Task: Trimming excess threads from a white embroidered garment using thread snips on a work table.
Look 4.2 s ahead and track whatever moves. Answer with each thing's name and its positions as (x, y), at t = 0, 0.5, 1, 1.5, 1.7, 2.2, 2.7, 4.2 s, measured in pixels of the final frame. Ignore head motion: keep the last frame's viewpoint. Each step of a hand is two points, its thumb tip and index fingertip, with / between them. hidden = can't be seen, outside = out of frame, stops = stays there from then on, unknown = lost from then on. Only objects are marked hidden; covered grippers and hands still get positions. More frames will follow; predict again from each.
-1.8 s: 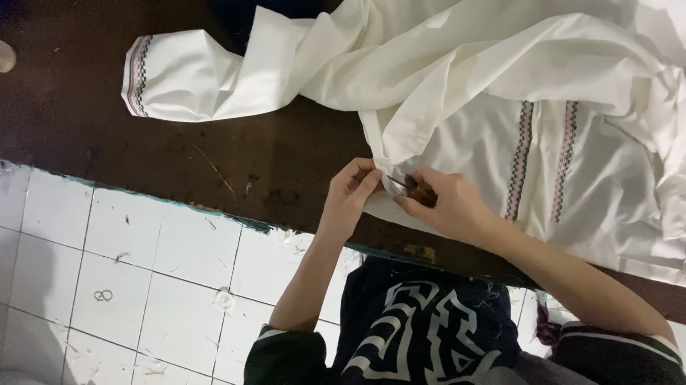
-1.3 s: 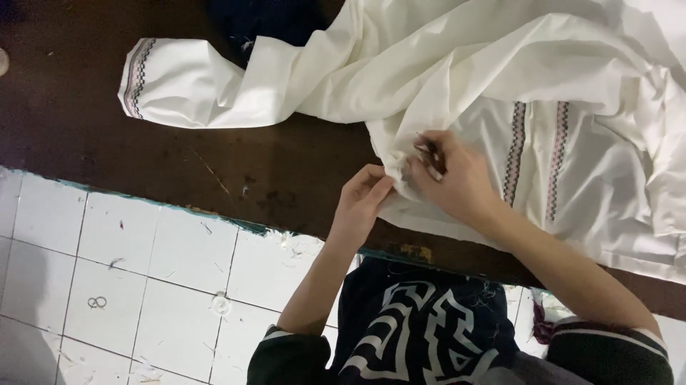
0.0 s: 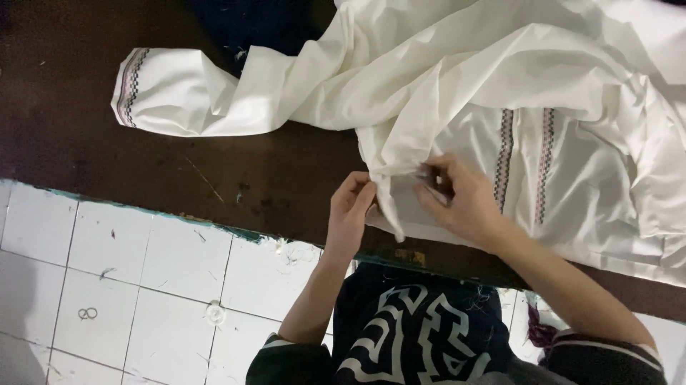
white embroidered shirt: (493, 107) (486, 108) (495, 106) (491, 106) (492, 107) (497, 113) (487, 108) (543, 117)
thread snips: (434, 180) (430, 227) (405, 182) (446, 143) (418, 200) (389, 154) (450, 317) (379, 177)
left hand: (374, 183)/(385, 186) (344, 186)/(351, 191) (383, 186)/(381, 157) (345, 138)/(366, 150) (338, 138)/(361, 134) (347, 147)/(365, 139) (329, 138)/(343, 142) (361, 180)/(344, 169)
right hand: (419, 191)/(422, 173) (410, 231)/(398, 217) (417, 174)/(407, 160) (418, 134)/(412, 125) (392, 192)/(388, 182) (393, 152)/(384, 131) (466, 300)/(438, 314) (375, 185)/(371, 171)

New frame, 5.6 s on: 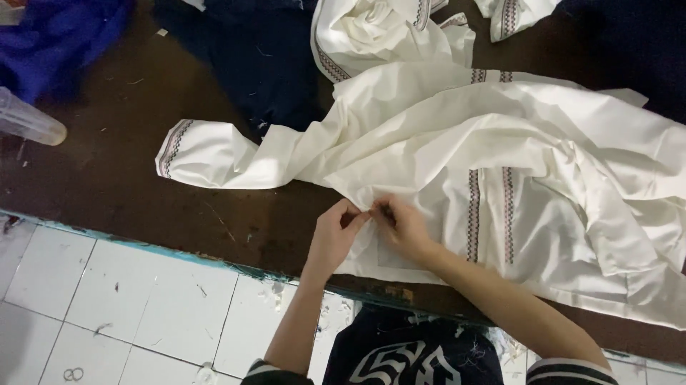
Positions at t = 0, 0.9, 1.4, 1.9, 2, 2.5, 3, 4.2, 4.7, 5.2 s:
white embroidered shirt: (482, 166) (480, 168) (482, 167) (477, 165) (474, 166) (479, 165) (480, 165) (489, 178) (510, 176) (537, 174)
thread snips: (386, 215) (386, 215) (385, 213) (376, 233) (369, 233) (360, 238) (421, 261) outside (651, 316) (611, 328)
left hand: (370, 214)/(363, 221) (356, 229)/(343, 210) (357, 222)/(361, 226) (346, 228)/(351, 228) (347, 229)/(351, 230) (343, 235)/(348, 234) (243, 256)/(253, 272) (272, 212)/(288, 216) unknown
right hand: (374, 212)/(376, 209) (372, 212)/(376, 211) (372, 222)/(373, 206) (380, 238)/(385, 228) (377, 239)/(382, 230) (369, 241)/(375, 240) (429, 254)/(417, 234) (666, 288)/(661, 282) outside outside

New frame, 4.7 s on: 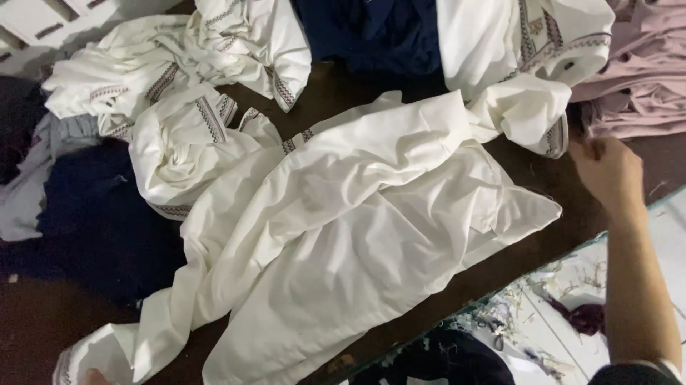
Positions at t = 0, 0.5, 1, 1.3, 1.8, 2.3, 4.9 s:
white embroidered shirt: (338, 218) (342, 213) (346, 214) (346, 214) (356, 208) (360, 215) (335, 204)
thread snips: (503, 245) (489, 275) (474, 304) (456, 213) (456, 211) (446, 245) hidden
right hand: (570, 149)/(583, 160) (527, 99)/(527, 89) (463, 306)/(453, 303) (425, 210)/(437, 181) (436, 200)/(438, 185) (421, 240)/(432, 230) (384, 113)/(382, 78)

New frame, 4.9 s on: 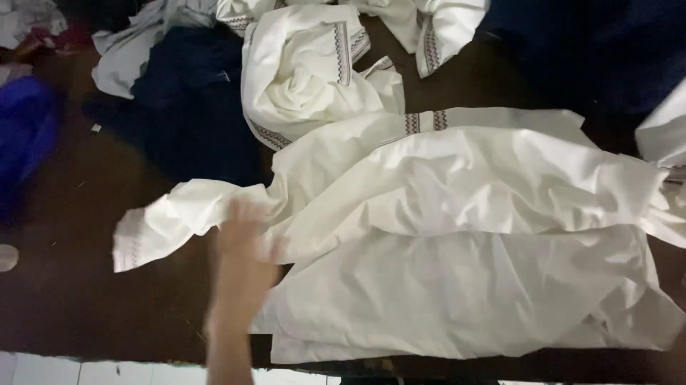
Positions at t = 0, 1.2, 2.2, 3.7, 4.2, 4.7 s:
white embroidered shirt: (439, 225) (431, 246) (438, 224) hidden hidden hidden
left hand: (274, 237)/(254, 203) (375, 346)/(369, 317) (309, 146)/(296, 127) unknown
right hand: (558, 157)/(584, 116) (492, 372)/(488, 339) (497, 137)/(493, 100) unknown

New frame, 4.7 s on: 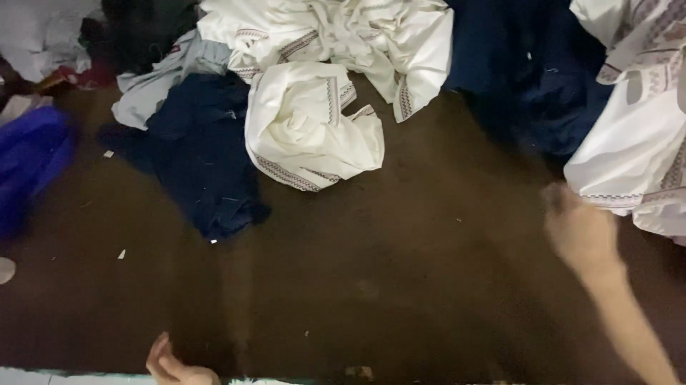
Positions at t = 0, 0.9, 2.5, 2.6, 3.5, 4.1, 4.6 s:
white embroidered shirt: (311, 126) (308, 125) (398, 242) (407, 249) (411, 257) stops
thread snips: hidden (507, 228) hidden (607, 207) (549, 362) (596, 384) outside
left hand: (158, 359)/(166, 340) (317, 191)/(316, 170) (168, 169)/(137, 176) (214, 184)/(179, 175) (300, 277)/(280, 262) (363, 285)/(359, 257) (363, 284)/(359, 257)
right hand: (551, 197)/(553, 197) (504, 227)/(518, 230) (607, 202)/(613, 203) (588, 196)/(595, 174) (530, 363)/(538, 343) outside outside

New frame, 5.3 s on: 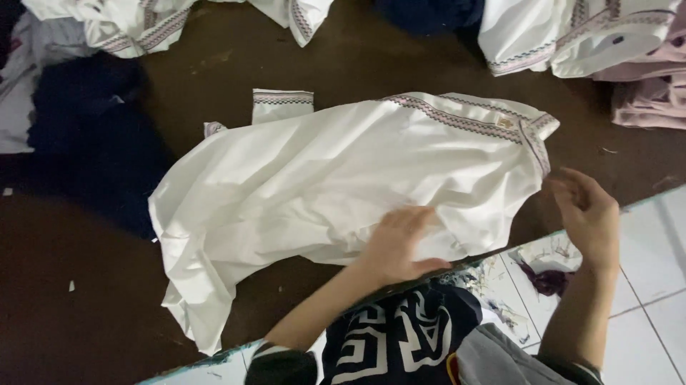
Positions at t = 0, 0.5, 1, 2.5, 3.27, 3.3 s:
white embroidered shirt: (348, 182) (334, 200) (306, 205) (288, 60) (319, 127) (317, 128)
thread snips: (577, 195) (529, 176) (415, 92) hidden (457, 170) (448, 162)
left hand: (446, 260)/(438, 209) (372, 266)/(379, 272) (199, 224)/(200, 222) (8, 231)/outside (219, 267)/(222, 256) (220, 267)/(223, 256)
right hand: (564, 186)/(566, 172) (526, 185)/(506, 176) (391, 95)/(381, 64) (484, 23)/(485, 7) (458, 165)/(442, 148) (459, 163)/(436, 144)

